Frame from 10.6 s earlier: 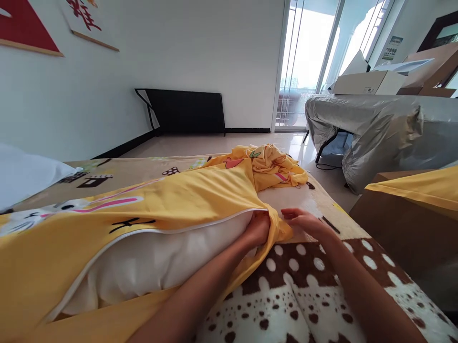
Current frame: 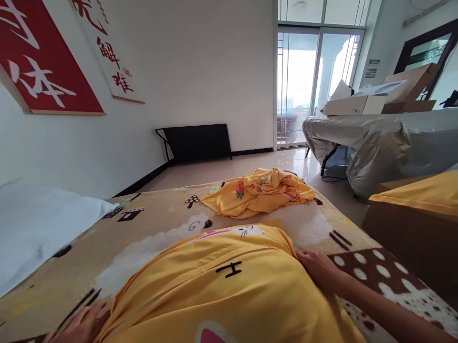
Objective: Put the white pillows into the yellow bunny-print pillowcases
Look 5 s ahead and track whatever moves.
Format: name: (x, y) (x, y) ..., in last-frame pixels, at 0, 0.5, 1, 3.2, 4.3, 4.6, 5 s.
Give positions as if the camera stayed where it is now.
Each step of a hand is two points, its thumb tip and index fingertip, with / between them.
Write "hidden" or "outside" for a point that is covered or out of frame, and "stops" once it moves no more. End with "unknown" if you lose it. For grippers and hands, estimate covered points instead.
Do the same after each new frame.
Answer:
yellow bunny-print pillowcase: (225, 286) (213, 276) (195, 269) (199, 258) (208, 256) (203, 265) (205, 261)
right hand: (304, 262)/(298, 261) (236, 270)/(235, 274) (253, 255)/(247, 244) (282, 224)/(274, 221) (281, 225)/(274, 222) (281, 227)/(275, 226) (281, 228)/(277, 229)

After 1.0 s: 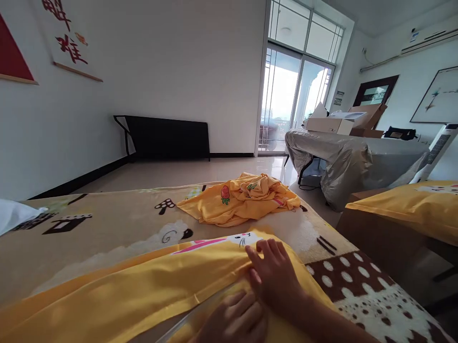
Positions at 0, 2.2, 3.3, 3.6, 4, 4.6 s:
yellow bunny-print pillowcase: (186, 291) (186, 276) (199, 272) (192, 284) (193, 279) (199, 273)
right hand: (254, 266)/(247, 255) (281, 230)/(272, 228) (281, 232)/(272, 229) (281, 233)/(274, 233) (278, 235)/(274, 236) (277, 236)/(271, 232)

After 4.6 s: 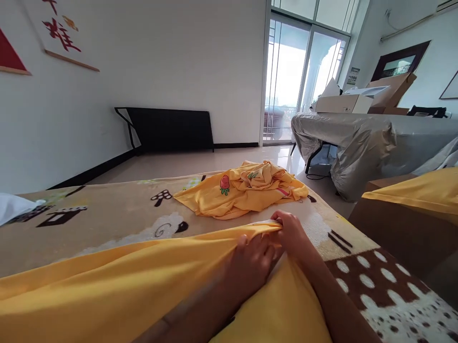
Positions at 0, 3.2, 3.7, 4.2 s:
yellow bunny-print pillowcase: (179, 281) (193, 269) (195, 269) (198, 271)
right hand: (278, 234)/(271, 229) (272, 236)/(262, 225) (275, 232)/(267, 234) (280, 228)/(268, 227)

